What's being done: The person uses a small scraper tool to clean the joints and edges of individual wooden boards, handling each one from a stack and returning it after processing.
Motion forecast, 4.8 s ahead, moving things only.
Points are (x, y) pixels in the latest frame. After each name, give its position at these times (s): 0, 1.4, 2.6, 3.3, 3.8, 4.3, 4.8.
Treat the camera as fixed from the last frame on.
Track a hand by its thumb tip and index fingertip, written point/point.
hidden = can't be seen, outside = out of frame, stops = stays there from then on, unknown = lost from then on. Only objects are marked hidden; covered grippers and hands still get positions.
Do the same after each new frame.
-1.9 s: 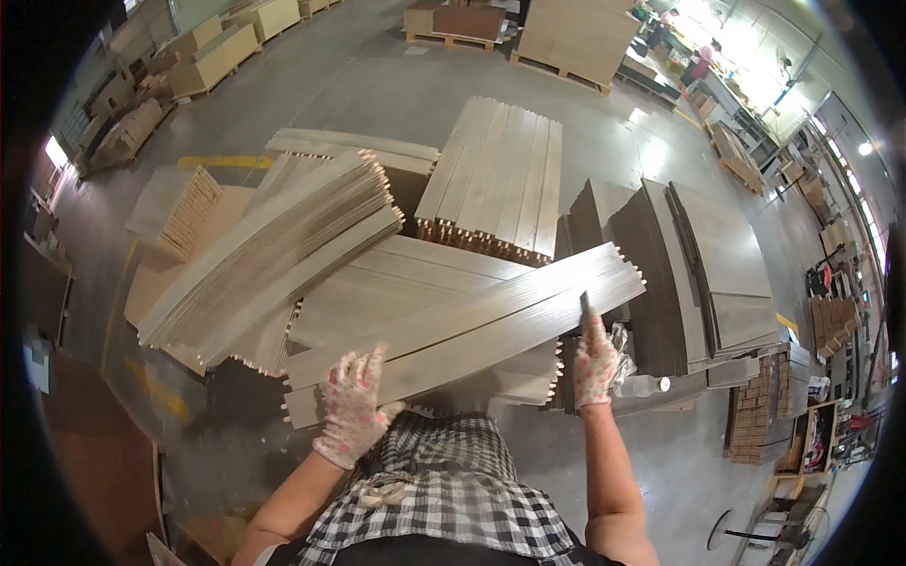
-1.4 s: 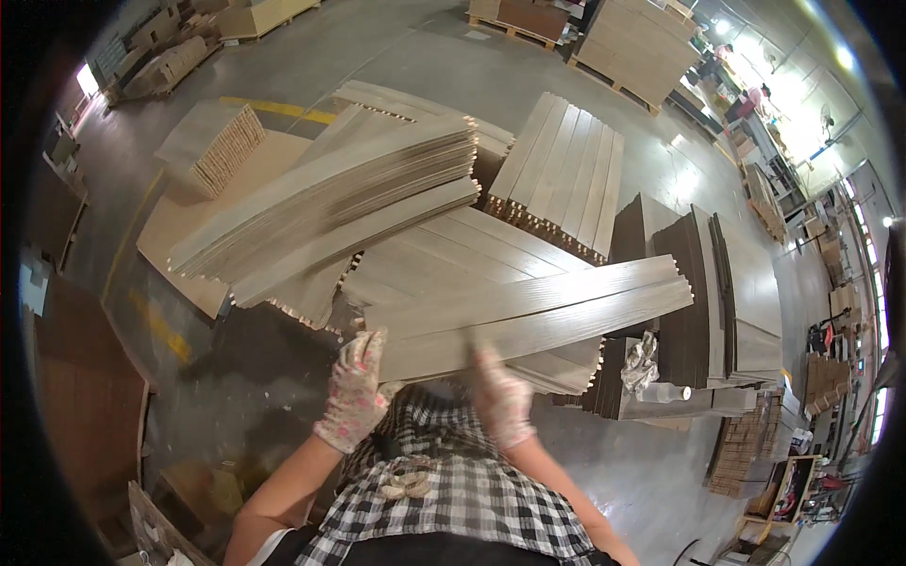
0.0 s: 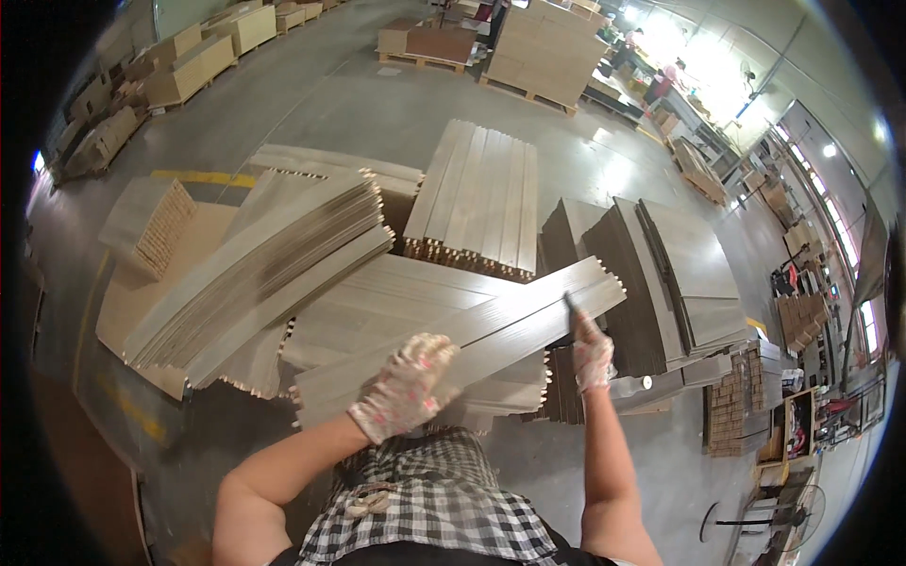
small metal scraper: (571, 304) (591, 435) (481, 353) (433, 380) (333, 431) (599, 292) (617, 267)
long gray wooden board with dowels: (481, 359) (287, 301) (285, 292) stops
long gray wooden board with dowels: hidden (487, 369) (488, 359) (453, 374) (453, 374) (495, 360) (508, 338)
left hand: (453, 387)/(448, 342) (279, 313)/(281, 298) (398, 428)/(389, 380) (288, 424)/(283, 405) (264, 410)/(260, 391) (428, 409)/(427, 370) (425, 404)/(439, 359)
right hand: (580, 329)/(581, 315) (595, 442)/(596, 436) (505, 377)/(500, 349) (437, 419)/(431, 389) (373, 448)/(353, 423) (606, 317)/(606, 296) (625, 280)/(624, 270)

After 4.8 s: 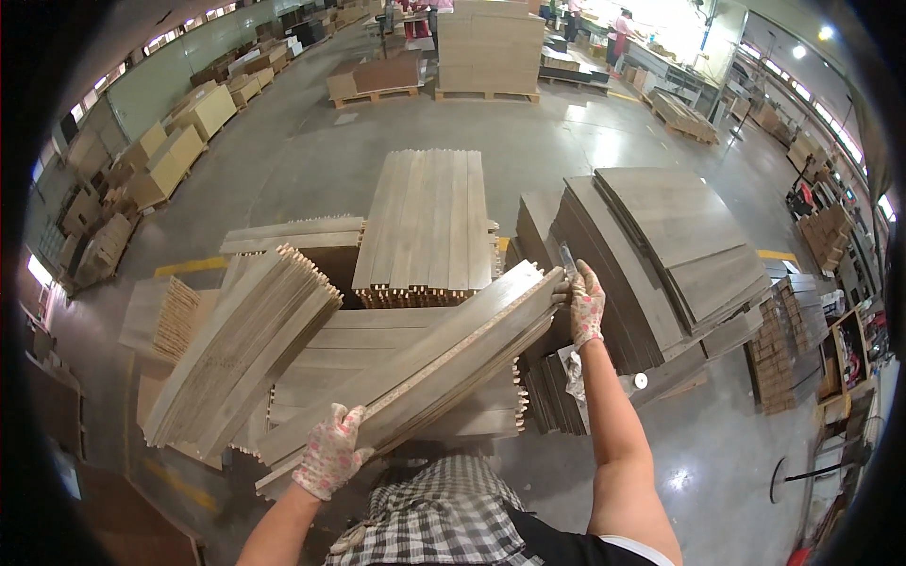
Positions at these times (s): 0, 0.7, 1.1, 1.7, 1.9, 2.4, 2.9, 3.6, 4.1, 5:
small metal scraper: (568, 260) (565, 287) (537, 301) (569, 273) (542, 294) (558, 288) (570, 284) (572, 297) (561, 299) (565, 282)
long gray wooden board with dowels: (425, 379) (437, 391) (432, 391) (430, 392) (428, 392) (427, 392) (433, 389) (433, 387) (466, 359) (458, 357)
left hand: (361, 452)/(360, 411) (378, 456)/(374, 433) (377, 458)/(372, 435) (377, 457)/(374, 435) (378, 456)/(374, 435) (376, 456)/(374, 435) (379, 457)/(373, 435) (438, 435)/(425, 397) (480, 382)/(495, 348) (484, 382)/(498, 350)
right hand: (579, 273)/(580, 261) (564, 307)/(563, 295) (549, 324)/(538, 306) (579, 297)/(570, 278) (562, 315)/(554, 290) (565, 310)/(559, 293) (578, 308)/(570, 284) (579, 316)/(578, 290) (565, 323)/(564, 298) (571, 308)/(561, 286)

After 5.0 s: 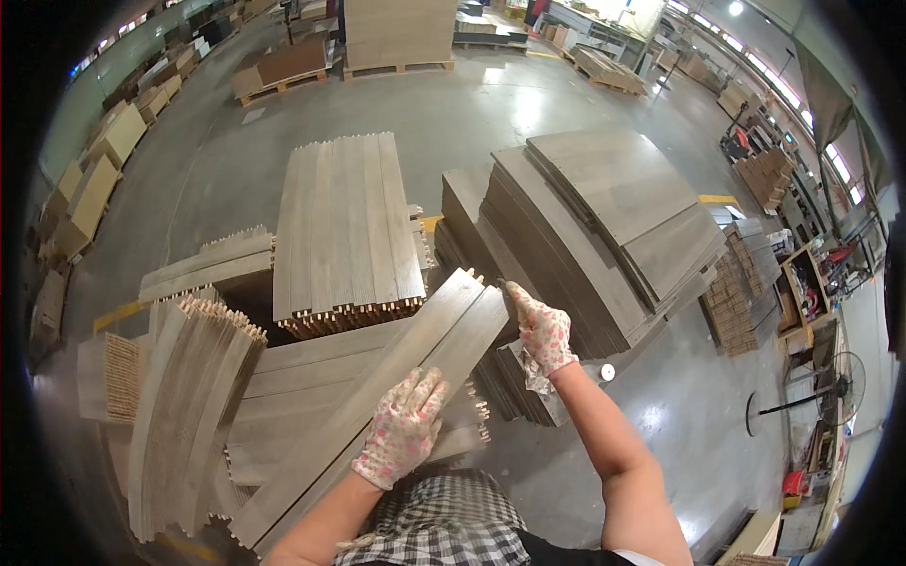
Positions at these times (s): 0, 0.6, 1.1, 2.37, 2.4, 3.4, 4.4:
small metal scraper: (505, 287) (479, 330) (496, 302) (486, 329) (492, 319) (522, 280) (465, 323)
long gray wooden board with dowels: (399, 412) (397, 416) (398, 414) (396, 415) (395, 416) (394, 423) (369, 460)
left hand: (435, 423)/(443, 387) (435, 423)/(442, 387) (436, 423)/(443, 387) (435, 425)/(442, 389) (435, 424)/(442, 388) (436, 417)/(442, 381) (371, 495)/(352, 469)
right hand: (517, 316)/(501, 294) (497, 358)/(484, 332) (517, 338)/(496, 310) (510, 363)/(486, 334) (513, 355)/(491, 325) (535, 312)/(528, 288) (478, 357)/(463, 324)

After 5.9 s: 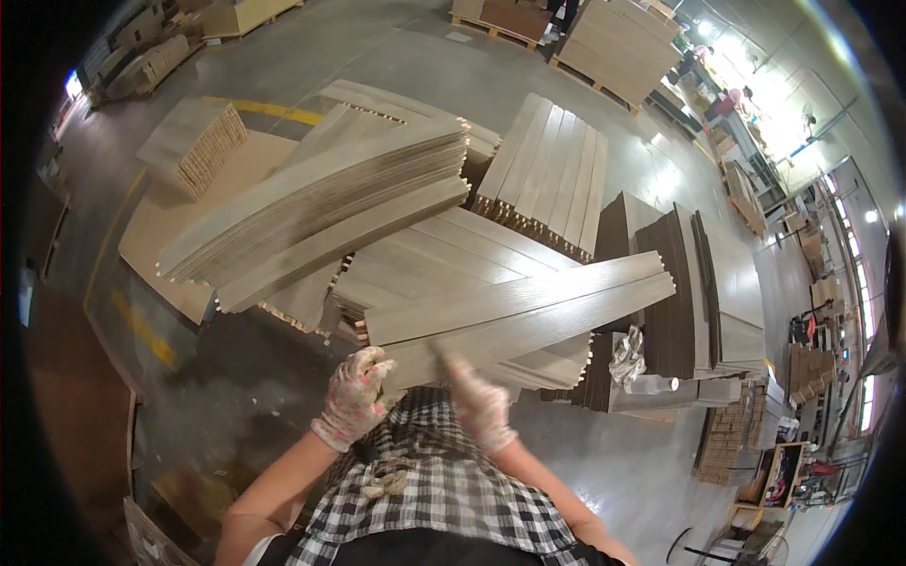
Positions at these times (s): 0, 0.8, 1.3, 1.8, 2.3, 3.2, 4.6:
small metal scraper: (436, 352) (428, 354) (399, 365) (443, 350) (590, 300) (688, 279) (646, 336)
long gray wooden board with dowels: (525, 331) (518, 335) (520, 337) (520, 334) (547, 327) (548, 331) (369, 236)
left hand: (396, 394)/(389, 366) (381, 381)/(373, 371) (384, 382)/(381, 377) (359, 377)/(357, 367) (425, 368)/(430, 351) (492, 355)/(522, 332) (341, 281)/(336, 240)
right hand: (478, 377)/(472, 347) (441, 385)/(439, 351) (430, 395)/(422, 363) (440, 391)/(441, 357) (599, 337)/(597, 312) (690, 291)/(687, 283) (648, 353)/(649, 343)

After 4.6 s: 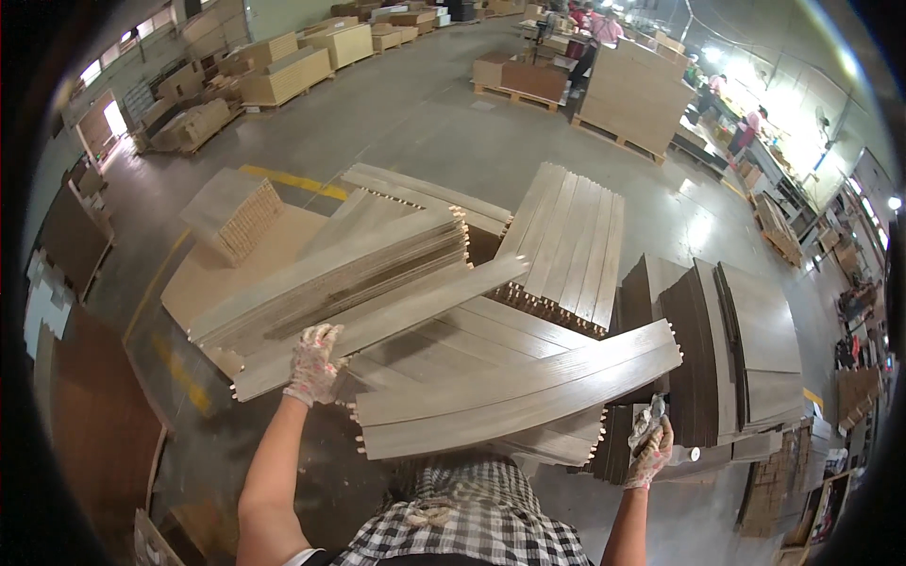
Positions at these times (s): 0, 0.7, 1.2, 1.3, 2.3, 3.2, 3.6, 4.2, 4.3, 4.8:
small metal scraper: (657, 409) (614, 460) (637, 395) (672, 360) (674, 338) (670, 348) (581, 377) (509, 403) (619, 374) (533, 396)
long gray wooden board with dowels: (375, 323) (357, 315) (353, 307) stops
long gray wooden board with dowels: (520, 374) (520, 374) (532, 372) (536, 375) (533, 385) (546, 388) (555, 386) (544, 393) (534, 401) (506, 401)
left hand: (345, 364)/(339, 327) (354, 340)/(352, 323) (443, 409)/(445, 363) (413, 405)/(411, 361) (374, 457)/(346, 410) (413, 449)/(400, 412) (396, 447)/(390, 410) (423, 453)/(404, 412) (412, 454)/(391, 414) (381, 461)/(359, 415)
right hand: (659, 426)/(661, 415) (612, 477)/(621, 463) (637, 412)/(642, 400) (665, 375)/(668, 364) (680, 344)/(680, 341) (665, 380)/(673, 357) (593, 414)/(598, 383) (541, 436)/(538, 404) (597, 408)/(602, 380) (513, 441)/(519, 404)

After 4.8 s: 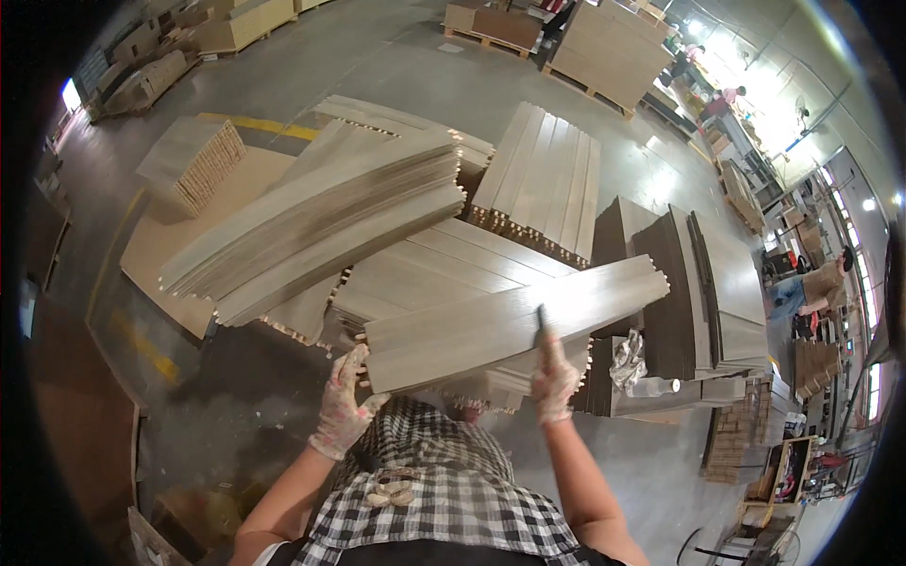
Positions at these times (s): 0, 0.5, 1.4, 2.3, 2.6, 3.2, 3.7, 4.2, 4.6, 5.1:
small metal scraper: (541, 320) (366, 388) (436, 348) (676, 281) (666, 272) (583, 313) (629, 296) (616, 304) (603, 311) (505, 340)
long gray wooden board with dowels: (520, 324) (513, 330) (525, 327) (563, 307) (542, 309) (542, 315) (550, 314) (538, 315) (537, 320) (518, 333)
left hand: (392, 398)/(366, 348) (343, 392)/(319, 357) (389, 370)/(379, 331) (446, 378)/(447, 323) (436, 377)/(452, 335) (459, 374)/(472, 337) (452, 379)/(463, 342) (459, 376)/(460, 323) (412, 393)/(402, 343) (353, 380)/(337, 346)
right hand: (522, 368)/(529, 328) (430, 401)/(414, 377) (463, 382)/(463, 355) (679, 292)/(677, 289) (667, 283)/(662, 281) (594, 340)/(605, 315) (644, 315)/(647, 299) (571, 347)/(581, 317) (594, 333)/(599, 316) (510, 369)/(520, 341)

